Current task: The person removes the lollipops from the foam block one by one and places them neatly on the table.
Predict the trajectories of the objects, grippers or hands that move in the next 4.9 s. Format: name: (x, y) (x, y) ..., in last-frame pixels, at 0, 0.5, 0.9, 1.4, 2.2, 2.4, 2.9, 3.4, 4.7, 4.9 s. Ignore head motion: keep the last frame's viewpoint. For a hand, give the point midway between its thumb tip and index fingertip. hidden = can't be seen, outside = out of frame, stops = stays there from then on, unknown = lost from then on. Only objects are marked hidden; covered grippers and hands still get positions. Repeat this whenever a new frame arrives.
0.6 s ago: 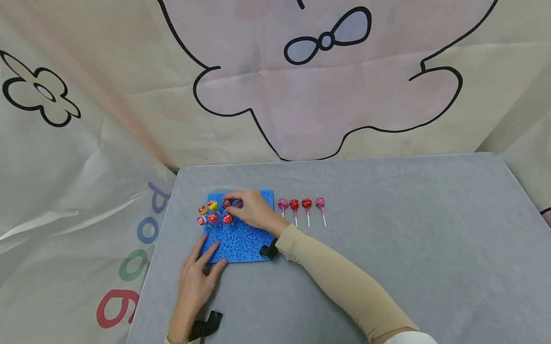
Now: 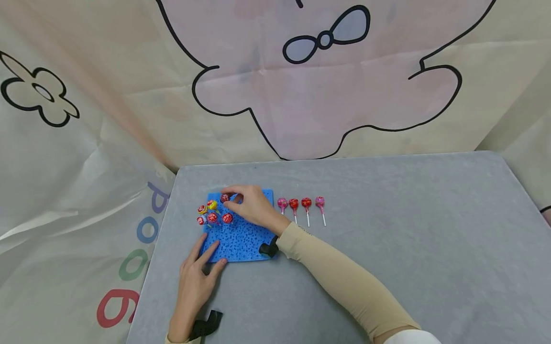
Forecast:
purple lollipop: (225, 198) (231, 197) (242, 196) (262, 194) (294, 193) (300, 192) (317, 191) (335, 191) (335, 200) (334, 201)
right hand: (224, 200) (230, 198) (242, 198) (263, 196) (296, 194) (302, 194) (320, 193) (339, 193) (338, 200) (338, 200)

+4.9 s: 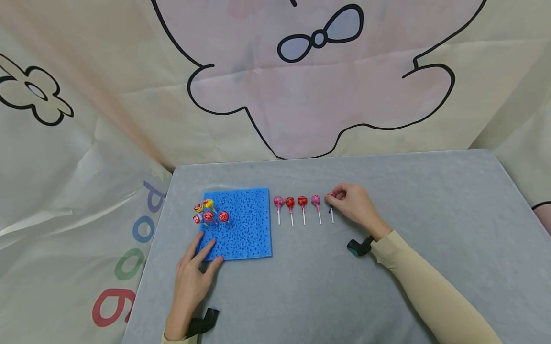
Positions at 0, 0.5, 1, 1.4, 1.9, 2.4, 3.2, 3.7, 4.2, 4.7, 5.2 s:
right hand: (334, 198) (333, 199) (334, 185) (333, 178) (311, 188) (281, 202) (248, 213) (230, 218) (222, 219) (221, 220) (220, 215)

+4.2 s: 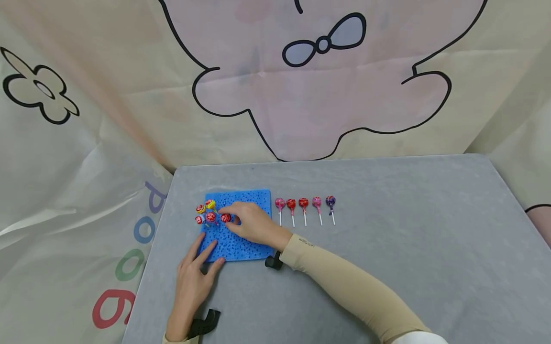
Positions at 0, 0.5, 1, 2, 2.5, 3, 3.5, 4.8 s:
red lollipop: (226, 218) (225, 217) (224, 212) (252, 201) (263, 199) (274, 197) (292, 197) (346, 188)
right hand: (224, 220) (223, 220) (222, 215) (250, 205) (262, 201) (273, 200) (291, 199) (346, 190)

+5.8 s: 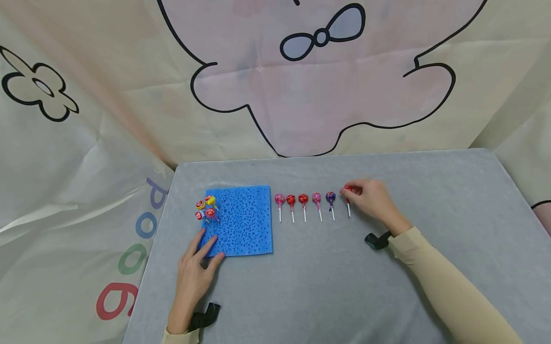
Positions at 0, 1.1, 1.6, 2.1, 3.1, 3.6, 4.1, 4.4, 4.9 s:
right hand: (348, 192) (348, 188) (345, 177) (337, 179) (289, 190) (265, 192) (250, 194) (238, 193) (226, 195)

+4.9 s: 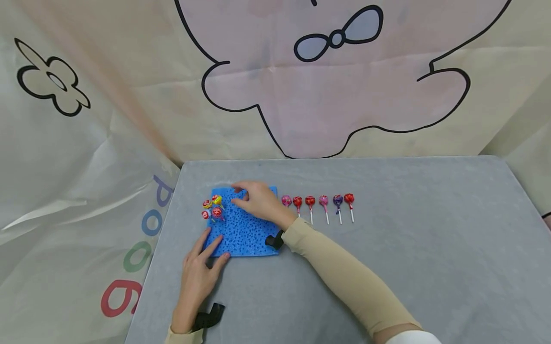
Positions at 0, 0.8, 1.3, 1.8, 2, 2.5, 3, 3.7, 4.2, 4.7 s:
yellow lollipop: (217, 200) (217, 200) (217, 199) (214, 194) (216, 192) (228, 190) (245, 188) (272, 183) (289, 180) (306, 180)
right hand: (234, 195) (218, 199) (216, 200) (213, 196) (215, 194) (227, 191) (244, 190) (272, 185) (290, 182) (307, 183)

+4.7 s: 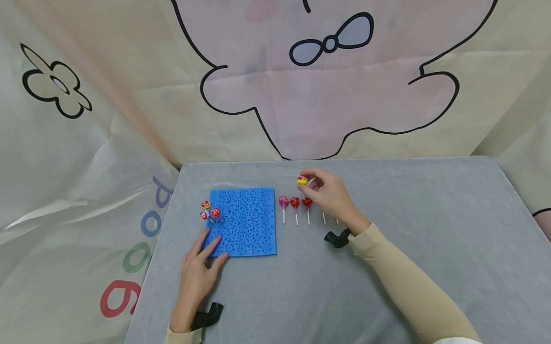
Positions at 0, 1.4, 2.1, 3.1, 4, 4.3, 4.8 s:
yellow lollipop: (302, 181) (362, 181) (367, 183) (360, 196) stops
right hand: (303, 183) (363, 183) (369, 186) (362, 199) (365, 182) (362, 183) (341, 191)

